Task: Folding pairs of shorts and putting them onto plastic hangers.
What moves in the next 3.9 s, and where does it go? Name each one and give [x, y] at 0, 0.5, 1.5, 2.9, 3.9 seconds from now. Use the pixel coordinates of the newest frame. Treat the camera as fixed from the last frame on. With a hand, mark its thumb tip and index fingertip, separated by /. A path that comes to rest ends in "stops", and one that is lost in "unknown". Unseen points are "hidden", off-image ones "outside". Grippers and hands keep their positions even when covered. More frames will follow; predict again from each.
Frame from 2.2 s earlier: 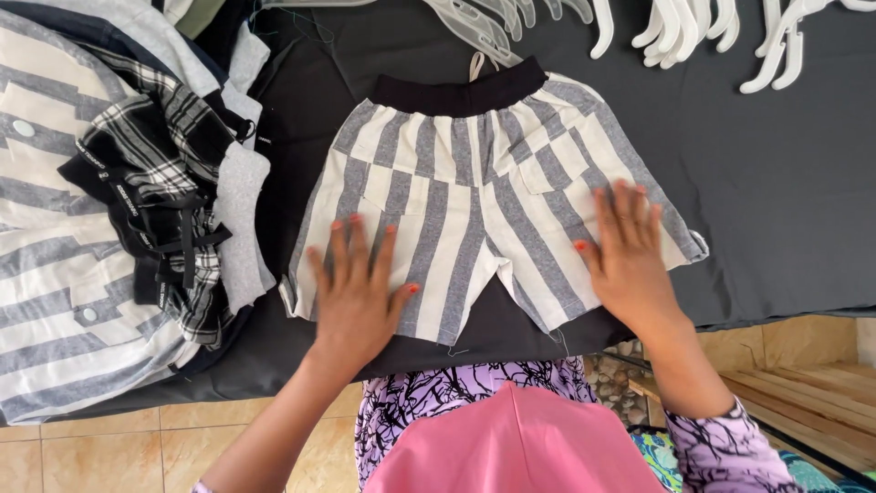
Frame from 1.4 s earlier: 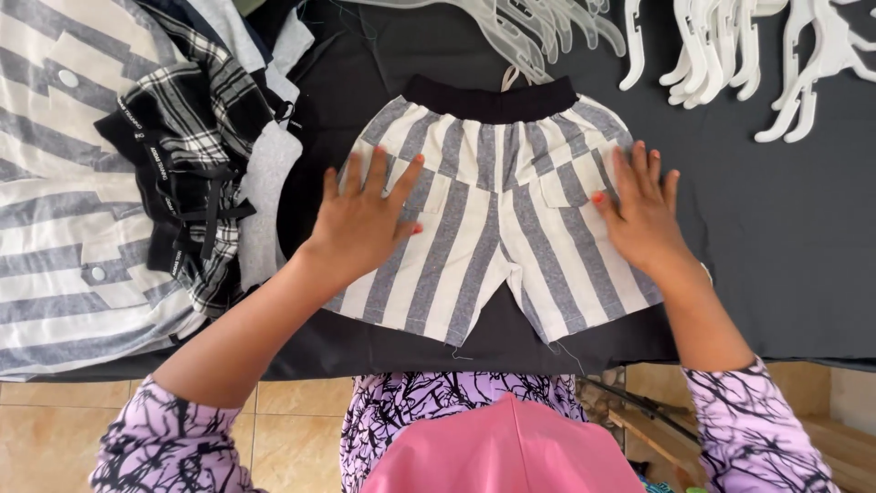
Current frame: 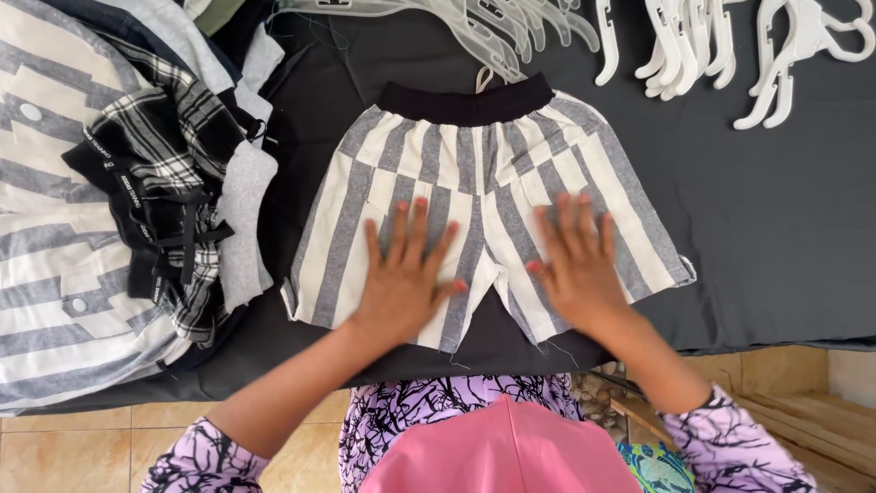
grey and white striped drawstring shorts: [483, 205] [483, 205] [501, 256] [486, 246] [486, 246]
left hand: [468, 282]/[459, 224] [424, 308]/[426, 254] [392, 199]/[433, 192] [479, 252]/[463, 185] [442, 311]/[425, 252]
right hand: [524, 263]/[533, 208] [607, 263]/[643, 218] [563, 245]/[530, 206] [498, 228]/[517, 180] [494, 274]/[510, 216]

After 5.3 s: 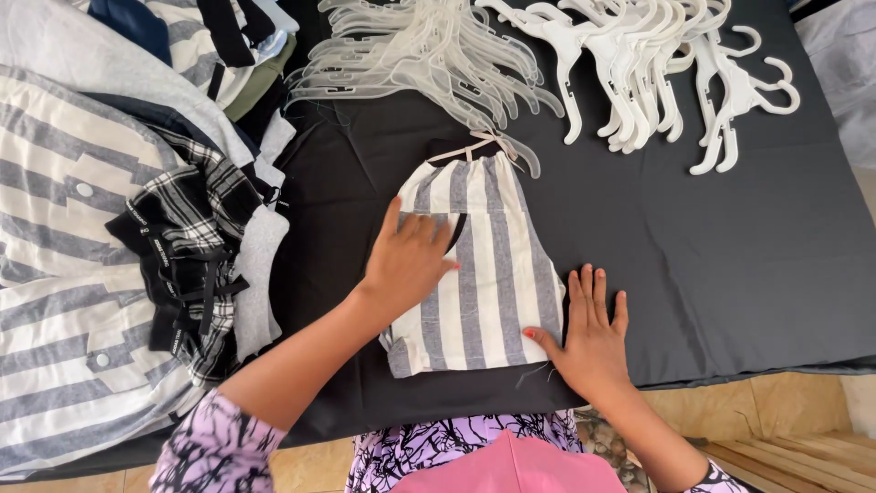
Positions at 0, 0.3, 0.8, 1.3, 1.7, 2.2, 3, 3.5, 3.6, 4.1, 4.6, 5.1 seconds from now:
grey and white striped drawstring shorts: [472, 267] [461, 268] [508, 207] [440, 261] [446, 266] [446, 266] [446, 266] [446, 266] [446, 266] [446, 266] [443, 259] [450, 283]
left hand: [458, 262]/[453, 218] [531, 201]/[511, 194] [453, 138]/[413, 163] [423, 234]/[404, 185] [419, 236]/[402, 190] [446, 300]/[437, 243] [447, 347]/[420, 284] [458, 336]/[427, 260] [455, 321]/[417, 251] [442, 262]/[413, 201] [390, 198]/[366, 176] [413, 190]/[416, 179]
right hand: [526, 332]/[568, 275] [527, 325]/[532, 303] [548, 369]/[567, 336] [446, 227]/[450, 182] [438, 232]/[435, 184] [456, 301]/[454, 251] [485, 315]/[493, 257] [467, 279]/[456, 227] [469, 271]/[462, 220] [441, 231]/[439, 187] [460, 182]/[465, 148] [447, 191]/[449, 159]

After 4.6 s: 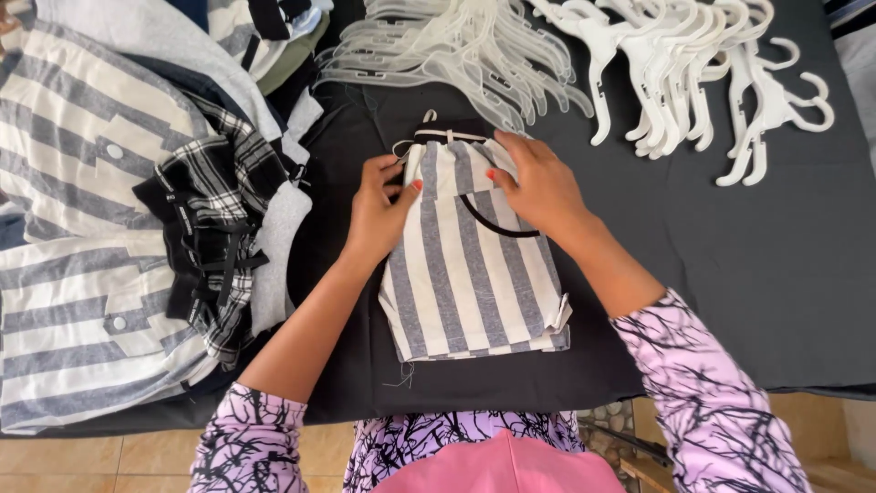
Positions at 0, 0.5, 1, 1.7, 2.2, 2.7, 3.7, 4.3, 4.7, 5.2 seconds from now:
grey and white striped drawstring shorts: [469, 249] [477, 273] [586, 185] [547, 251] [503, 263] [503, 263] [503, 263] [503, 263] [503, 265] [507, 272]
left hand: [418, 186]/[394, 163] [441, 180]/[445, 169] [460, 149]/[432, 113] [430, 175]/[353, 178] [506, 282]/[501, 210] [448, 254]/[443, 206] [434, 310]/[419, 255] [454, 289]/[463, 241] [456, 189]/[450, 170] [424, 166]/[420, 169]
right hand: [490, 175]/[496, 141] [479, 181]/[483, 149] [788, 75]/[840, 16] [772, 104]/[762, 134] [499, 248]/[503, 192] [551, 236]/[558, 192] [564, 278]/[587, 233] [550, 251]/[552, 207] [514, 202]/[525, 192] [563, 201]/[565, 198]

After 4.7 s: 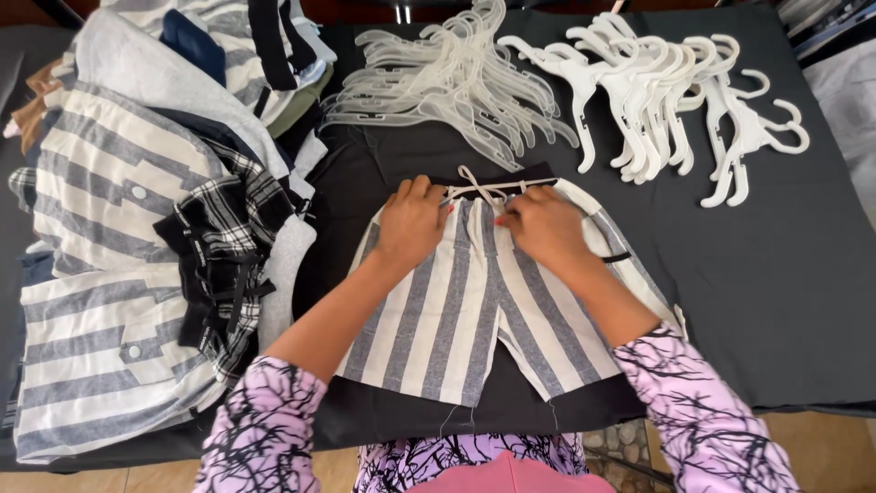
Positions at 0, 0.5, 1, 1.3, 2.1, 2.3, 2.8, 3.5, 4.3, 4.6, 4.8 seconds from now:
left hand: [448, 211]/[442, 194] [417, 191]/[413, 194] [365, 172]/[365, 171] [468, 235]/[477, 247] [459, 197]/[457, 195] [422, 167]/[424, 161] [335, 145]/[334, 135] [420, 180]/[431, 173] [454, 205]/[457, 204] [465, 217]/[464, 215] [480, 227]/[474, 223]
right hand: [503, 221]/[513, 211] [549, 218]/[550, 215] [596, 199]/[599, 201] [560, 239]/[542, 244] [502, 197]/[509, 196] [568, 161]/[571, 177] [711, 133]/[658, 165] [567, 202]/[561, 199] [524, 204]/[524, 206] [515, 210]/[516, 215] [512, 217]/[515, 224]

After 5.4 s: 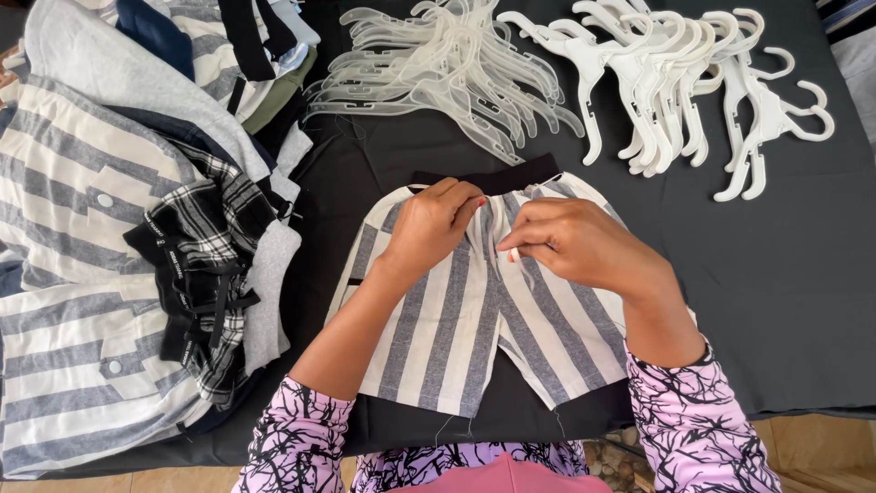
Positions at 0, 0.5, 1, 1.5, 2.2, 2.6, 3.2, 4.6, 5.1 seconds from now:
left hand: [480, 201]/[481, 201] [478, 205]/[485, 199] [481, 206]/[486, 193] [468, 198]/[473, 210] [466, 205]/[461, 204] [413, 196]/[410, 191] [393, 199]/[399, 190] [435, 205]/[437, 208] [427, 199]/[427, 199]
right hand: [513, 247]/[514, 251] [469, 218]/[474, 209] [492, 197]/[499, 187] [490, 216]/[494, 213] [491, 216]/[489, 202] [554, 190]/[556, 178] [590, 189]/[584, 190] [536, 181]/[537, 180] [545, 178]/[546, 181]

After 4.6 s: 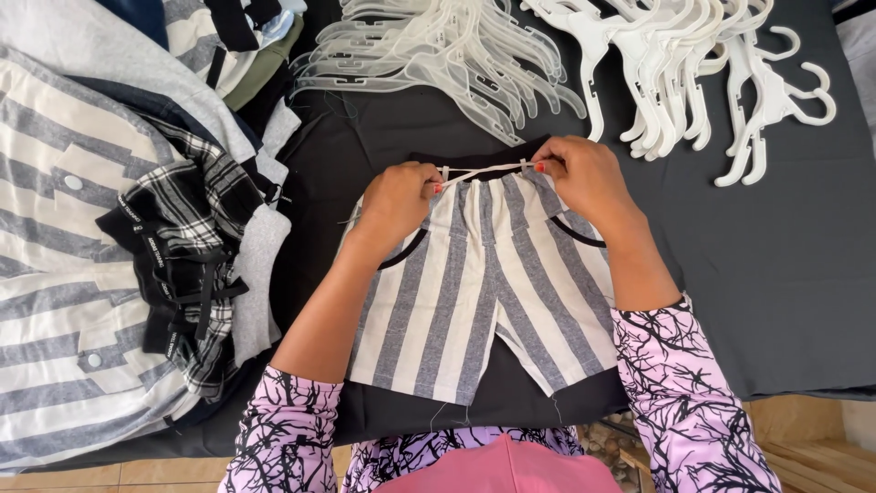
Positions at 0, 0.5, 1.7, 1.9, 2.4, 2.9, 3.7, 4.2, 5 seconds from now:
left hand: [432, 187]/[434, 189] [424, 180]/[423, 180] [471, 151]/[467, 155] [468, 153]/[460, 159] [477, 154]/[468, 159] [476, 153]/[476, 155] [482, 160]/[469, 152] [487, 168]/[475, 155] [474, 161]/[477, 173]
right hand: [538, 164]/[539, 163] [547, 161]/[547, 163] [515, 138]/[517, 152] [508, 154]/[504, 159] [512, 143]/[508, 146] [508, 152]/[508, 153] [488, 162]/[490, 162] [493, 153]/[500, 150] [495, 162]/[499, 164]

